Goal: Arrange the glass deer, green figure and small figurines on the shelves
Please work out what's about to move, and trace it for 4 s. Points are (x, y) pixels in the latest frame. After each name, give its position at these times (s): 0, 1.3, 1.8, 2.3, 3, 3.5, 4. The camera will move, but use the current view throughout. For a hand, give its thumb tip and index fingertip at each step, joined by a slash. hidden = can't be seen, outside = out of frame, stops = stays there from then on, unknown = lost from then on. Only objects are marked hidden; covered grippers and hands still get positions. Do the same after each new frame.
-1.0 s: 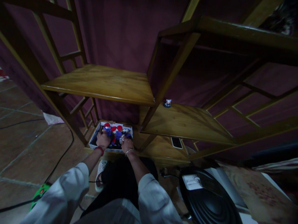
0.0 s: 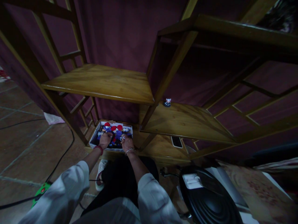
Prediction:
left hand: (110, 137)/(112, 135) (103, 140)/(105, 142) unknown

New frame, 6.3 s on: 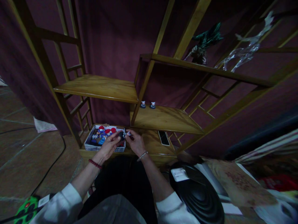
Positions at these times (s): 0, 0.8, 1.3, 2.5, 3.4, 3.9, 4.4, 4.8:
small white cat figurine: (128, 134) (129, 134) (127, 135) (127, 137) (127, 135) (134, 137) (148, 132) (157, 129)
round black figurine base: (122, 135) (124, 136) (123, 137) (123, 138) (125, 138) (133, 139) (147, 135) (157, 133)
left hand: (121, 138)/(121, 132) (123, 139)/(123, 133) (122, 139)/(121, 134) (123, 142)/(121, 136) (124, 140)/(124, 134) (133, 142)/(132, 134) (148, 139)/(147, 131) (155, 133)/(156, 128)
right hand: (126, 136)/(125, 131) (127, 137)/(126, 133) (126, 138)/(123, 134) (126, 139)/(124, 136) (129, 139)/(128, 134) (136, 141)/(134, 136) (149, 138)/(149, 134) (156, 136)/(157, 130)

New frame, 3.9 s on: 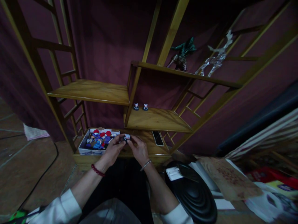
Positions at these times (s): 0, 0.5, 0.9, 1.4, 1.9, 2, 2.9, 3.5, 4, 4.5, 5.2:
small white cat figurine: (127, 137) (140, 132) (148, 129) (158, 121) (160, 116) (161, 115) (162, 110) (159, 107) (158, 107) stops
round black figurine base: (126, 139) (139, 135) (148, 132) (157, 124) (159, 119) (160, 118) (161, 113) (159, 110) stops
left hand: (126, 142)/(126, 134) (140, 138)/(139, 131) (146, 133)/(147, 128) (155, 125)/(158, 120) (157, 120)/(161, 118) (158, 120)/(161, 117) (160, 117)/(162, 113) (160, 115)/(161, 111) stops
right hand: (129, 140)/(127, 136) (141, 137)/(141, 134) (147, 135)/(149, 130) (157, 127)/(158, 122) unknown

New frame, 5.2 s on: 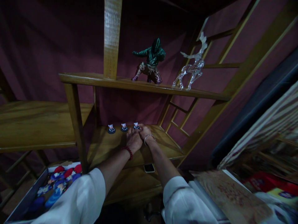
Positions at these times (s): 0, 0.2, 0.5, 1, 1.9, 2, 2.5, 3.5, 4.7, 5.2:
left hand: (138, 137)/(140, 132) (138, 137)/(139, 132) (138, 137)/(139, 131) (140, 137)/(139, 131) (132, 142)/(134, 136) (130, 141)/(130, 135) (128, 138)/(128, 135) (129, 136)/(129, 136) (76, 201)/(80, 203) (64, 195)/(68, 191)
right hand: (137, 131)/(136, 127) (138, 131)/(137, 127) (138, 131)/(137, 127) (139, 131)/(138, 127) (130, 131)/(130, 128) (128, 131)/(129, 127) (126, 130)/(126, 129) (128, 130)/(130, 128) (79, 197)/(75, 194) (73, 196)/(68, 192)

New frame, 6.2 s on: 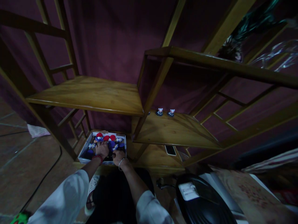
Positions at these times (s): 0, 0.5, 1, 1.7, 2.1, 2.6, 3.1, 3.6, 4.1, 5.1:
left hand: (106, 146)/(107, 142) (108, 144)/(107, 142) (108, 145)/(109, 140) (108, 146)/(111, 143) (110, 148)/(114, 145) unknown
right hand: (114, 156)/(112, 155) (114, 156)/(112, 155) (115, 155)/(112, 155) (115, 156)/(112, 155) (115, 153)/(115, 147) (116, 152)/(117, 149) (116, 153)/(116, 149) (115, 154)/(117, 150) (116, 154)/(115, 150) (117, 152)/(115, 147)

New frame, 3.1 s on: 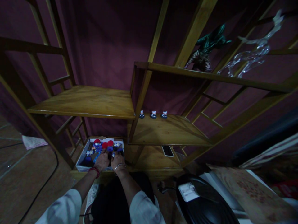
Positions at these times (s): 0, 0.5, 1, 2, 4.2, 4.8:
left hand: (109, 157)/(110, 150) (109, 157)/(108, 152) (110, 158)/(111, 157) (108, 157)/(112, 155) unknown

